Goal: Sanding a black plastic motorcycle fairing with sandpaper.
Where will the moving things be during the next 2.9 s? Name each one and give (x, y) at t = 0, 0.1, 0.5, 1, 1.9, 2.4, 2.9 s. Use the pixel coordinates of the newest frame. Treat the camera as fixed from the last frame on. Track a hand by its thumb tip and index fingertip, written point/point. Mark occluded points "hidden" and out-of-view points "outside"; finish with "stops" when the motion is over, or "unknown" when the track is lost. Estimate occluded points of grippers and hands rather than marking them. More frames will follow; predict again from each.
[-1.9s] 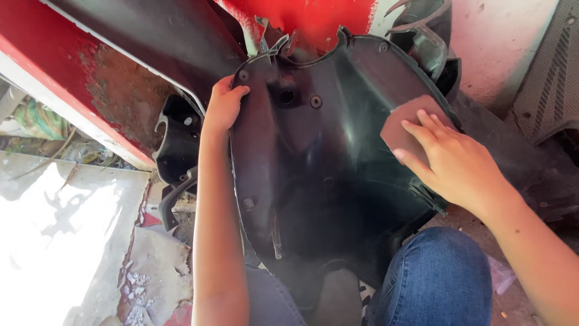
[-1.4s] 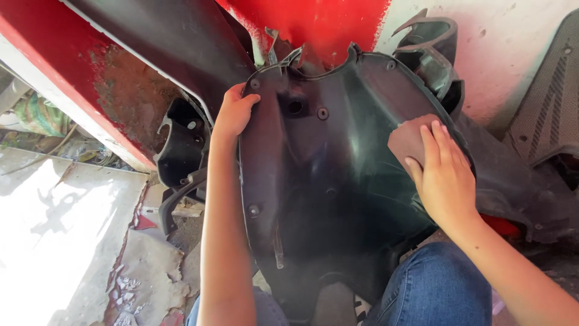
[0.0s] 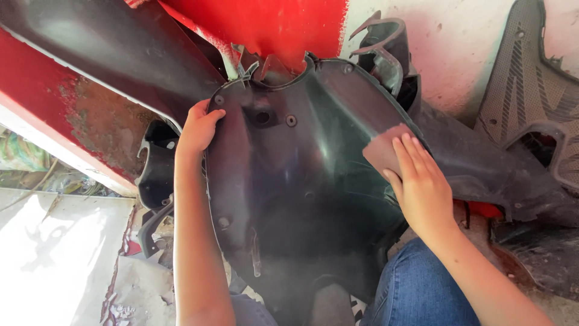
reddish-brown sandpaper sheet: (392, 151) (392, 151) (386, 139) (363, 106) (347, 97) (373, 118) (374, 120)
wide black plastic motorcycle fairing with bolt holes: (310, 179) (310, 178) (315, 174) (326, 176) (325, 181) (324, 177) (321, 175)
right hand: (383, 171)/(397, 140) (385, 170)/(398, 139) (379, 162)/(394, 131) (353, 123)/(366, 94) (335, 114)/(341, 81) (361, 135)/(372, 103) (360, 137)/(372, 104)

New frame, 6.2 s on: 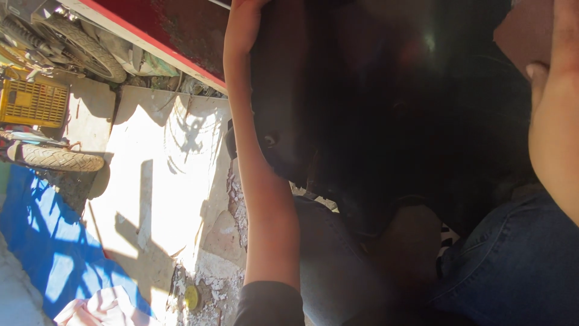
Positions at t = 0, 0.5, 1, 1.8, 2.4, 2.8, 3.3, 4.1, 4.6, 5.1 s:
reddish-brown sandpaper sheet: (534, 38) (526, 2) (544, 13) outside (446, 31) (414, 20) (376, 28) (273, 116) (297, 126) (309, 144)
wide black plastic motorcycle fairing with bolt holes: hidden (396, 68) (383, 65) (374, 71) (383, 78) (385, 78) (389, 76) (396, 78) (379, 76) (369, 84)
right hand: (533, 77)/(539, 70) (500, 53)/outside (502, 60)/outside (451, 21)/outside (438, 64)/(444, 5) (394, 65)/(408, 8) (369, 53)/outside (283, 141)/(292, 92) (295, 156)/(298, 112) (305, 173)/(313, 136)

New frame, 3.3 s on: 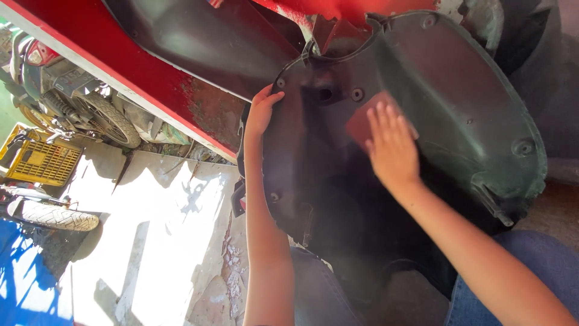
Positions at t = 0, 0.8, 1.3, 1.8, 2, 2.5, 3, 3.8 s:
reddish-brown sandpaper sheet: (377, 121) (302, 174) (317, 184) (325, 200) (307, 218) (328, 197) (316, 208) (297, 217)
wide black plastic motorcycle fairing with bolt holes: (387, 154) (393, 156) (380, 153) (372, 158) (375, 156) (381, 162) (388, 162) (376, 154)
left hand: (280, 93)/(285, 82) (253, 95)/(265, 89) (239, 188)/(261, 173) (244, 198)/(258, 182) (247, 194)/(257, 180) (258, 193)/(264, 180) (271, 195)/(267, 178) (266, 205)/(273, 202)
right hand: (372, 136)/(379, 105) (308, 194)/(317, 158) (313, 209)/(318, 174) (321, 224)/(328, 194) (309, 241)/(313, 214) (315, 222)/(329, 183) (320, 235)/(319, 199) (306, 239)/(300, 204)

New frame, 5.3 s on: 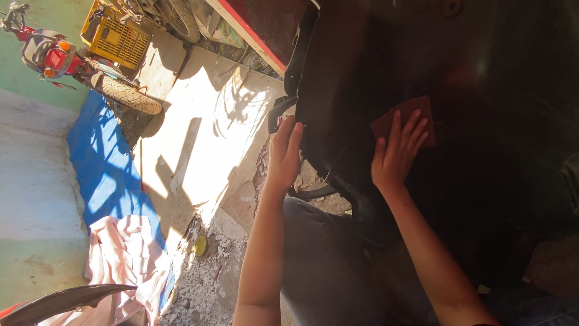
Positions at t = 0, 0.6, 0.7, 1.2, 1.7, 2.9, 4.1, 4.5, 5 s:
reddish-brown sandpaper sheet: (404, 124) (330, 144) (336, 141) (374, 105) (384, 121) (344, 144) (323, 112) (327, 86) (327, 89)
wide black plastic motorcycle fairing with bolt holes: (448, 98) (446, 98) (444, 98) (441, 101) (443, 104) (437, 105) (436, 100) (433, 103) (432, 103)
left hand: (299, 125)/(302, 119) (294, 113)/(300, 106) (294, 113)/(302, 107) (283, 119)/(295, 101) (286, 120)/(300, 102) (288, 118)/(302, 102) (278, 126)/(290, 104) (277, 129)/(297, 107) (278, 130)/(291, 108)
right hand: (375, 140)/(395, 113) (335, 162)/(340, 131) (339, 157)/(339, 127) (351, 134)/(357, 104) (359, 146)/(368, 117) (338, 171)/(342, 141) (331, 134)/(332, 99) (328, 111)/(328, 78) (327, 114)/(313, 89)

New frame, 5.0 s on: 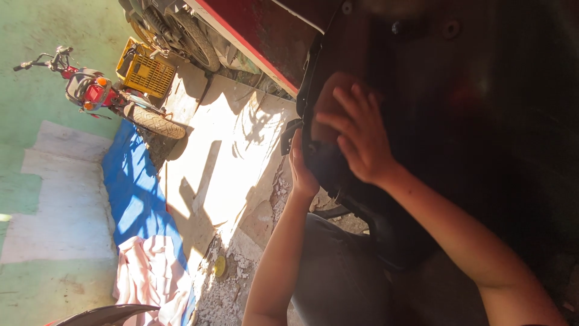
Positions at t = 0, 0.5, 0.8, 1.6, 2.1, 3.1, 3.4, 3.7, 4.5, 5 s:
reddish-brown sandpaper sheet: (340, 107) (336, 143) (336, 146) (406, 85) (423, 59) (460, 77) (335, 133) (425, 73) (380, 118) (343, 154)
left hand: (294, 148)/(306, 125) (293, 152)/(302, 129) (283, 150)/(299, 129) (292, 150)/(300, 131) (290, 152)/(296, 132) (293, 152)/(299, 130) (286, 150)/(294, 130) (289, 153)/(295, 129) (279, 152)/(292, 123) (280, 151)/(289, 123)
right hand: (341, 131)/(326, 108) (335, 167)/(321, 150) (336, 168)/(320, 155) (371, 118)/(381, 82) (387, 78)/(405, 43) (412, 98)/(444, 65) (343, 161)/(343, 119) (394, 94)/(412, 62) (364, 142)/(385, 114) (350, 182)/(351, 148)

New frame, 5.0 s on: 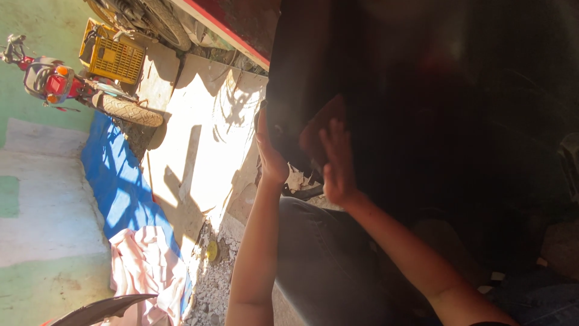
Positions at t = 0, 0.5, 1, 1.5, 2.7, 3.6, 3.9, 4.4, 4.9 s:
reddish-brown sandpaper sheet: (324, 132) (327, 141) (329, 135) (339, 128) (374, 116) (353, 128) (447, 109) (446, 54) (350, 112)
right hand: (333, 161)/(332, 126) (327, 171)/(332, 137) (332, 162)/(335, 131) (332, 156)/(336, 125) (349, 137)/(364, 108) (340, 150)/(350, 123) (405, 119)/(426, 96) (396, 87)/(420, 55) (331, 137)/(345, 106)

